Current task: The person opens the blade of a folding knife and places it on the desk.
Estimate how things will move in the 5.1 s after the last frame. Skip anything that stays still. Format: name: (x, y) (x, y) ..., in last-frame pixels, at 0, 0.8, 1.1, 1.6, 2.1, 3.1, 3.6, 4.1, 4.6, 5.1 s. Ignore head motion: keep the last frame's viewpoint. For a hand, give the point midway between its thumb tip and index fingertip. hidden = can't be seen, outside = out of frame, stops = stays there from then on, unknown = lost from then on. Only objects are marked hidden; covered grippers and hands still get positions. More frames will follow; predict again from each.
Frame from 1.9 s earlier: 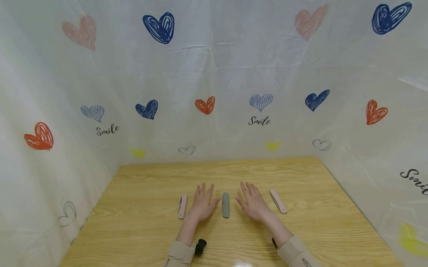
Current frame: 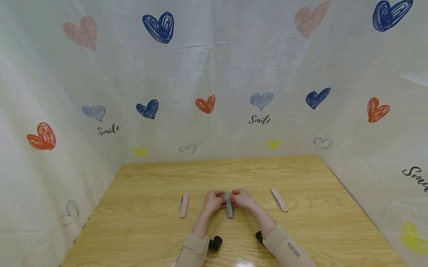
gray-green folding knife: (229, 204) (230, 202) (230, 201) (230, 201) (231, 202) (233, 200) (233, 195) (232, 190) (231, 187) (229, 186)
left hand: (223, 199) (225, 193) (225, 192) (225, 193) (224, 193) (216, 190) (213, 187) (211, 185) (210, 187) (208, 187)
right hand: (229, 197) (227, 191) (227, 191) (228, 190) (230, 190) (239, 187) (242, 184) (245, 184) stops

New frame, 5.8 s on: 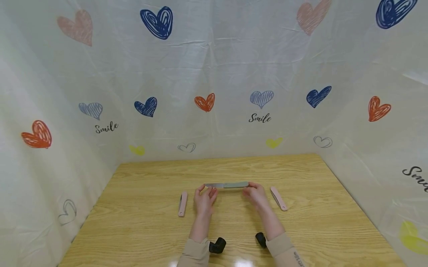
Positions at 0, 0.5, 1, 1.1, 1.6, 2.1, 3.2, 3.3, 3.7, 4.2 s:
left hand: (205, 187) (207, 193) (207, 196) (207, 196) (206, 195) (200, 191) (166, 203) (167, 204) (169, 204) (174, 207)
right hand: (246, 187) (247, 191) (246, 194) (246, 195) (246, 194) (225, 192) (186, 203) stops

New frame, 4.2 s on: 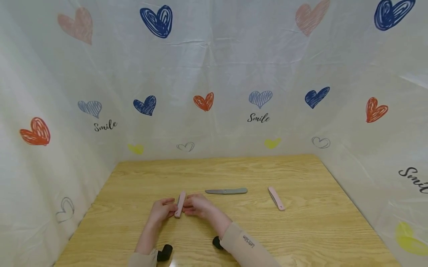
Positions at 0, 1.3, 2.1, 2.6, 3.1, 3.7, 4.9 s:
pink folding knife: (181, 204) (220, 196) (225, 200) (226, 201) (227, 202) (227, 202) (227, 197)
left hand: (172, 205) (215, 194) (221, 193) (221, 193) (220, 194) (217, 192) (207, 190)
right hand: (182, 204) (219, 188) (223, 190) (224, 190) (226, 190) (229, 189) (237, 188)

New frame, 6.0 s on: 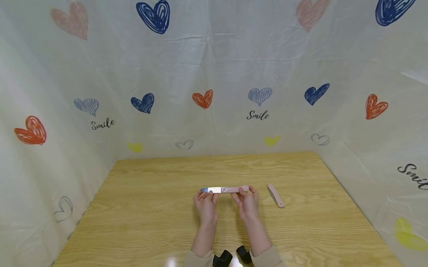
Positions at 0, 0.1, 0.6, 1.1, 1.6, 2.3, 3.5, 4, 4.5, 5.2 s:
pink folding knife: (226, 190) (226, 190) (224, 190) (225, 189) (228, 186) (230, 193) (230, 198) stops
left hand: (205, 193) (205, 192) (202, 192) (203, 190) (204, 189) (204, 197) (204, 202) (203, 203) (203, 203) (206, 200)
right hand: (243, 188) (242, 188) (241, 188) (244, 187) (248, 186) (249, 194) (246, 200) (246, 200) (247, 198) (256, 190)

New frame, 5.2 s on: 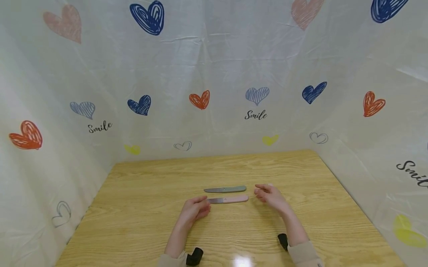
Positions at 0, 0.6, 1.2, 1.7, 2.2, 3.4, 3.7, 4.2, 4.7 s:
pink folding knife: (270, 185) (270, 185) (270, 185) (272, 196) (273, 198) (253, 191) (240, 194) (231, 201) (229, 202)
left hand: (205, 202) (233, 194) (264, 195) (270, 198) (271, 199) (252, 186) (239, 190) (229, 194) (227, 196)
right hand: (255, 190) (278, 184) (281, 191) (279, 192) (278, 194) (255, 188) (242, 191) (231, 192) (229, 191)

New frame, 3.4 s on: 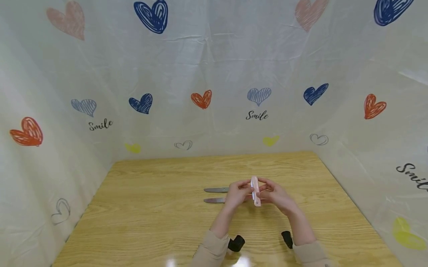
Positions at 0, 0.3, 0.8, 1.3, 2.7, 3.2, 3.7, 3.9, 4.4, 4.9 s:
pink folding knife: (255, 191) (243, 195) (234, 201) (232, 202) (232, 205) (233, 205) (233, 203) (233, 201) (232, 196) (231, 192)
left hand: (252, 186) (240, 190) (229, 194) (228, 196) (224, 196) (220, 194) (215, 193) (214, 193) (211, 191) (207, 190)
right hand: (256, 188) (242, 191) (231, 192) (229, 191) (233, 193) (237, 192) (242, 191) (243, 190) (245, 189) (246, 187)

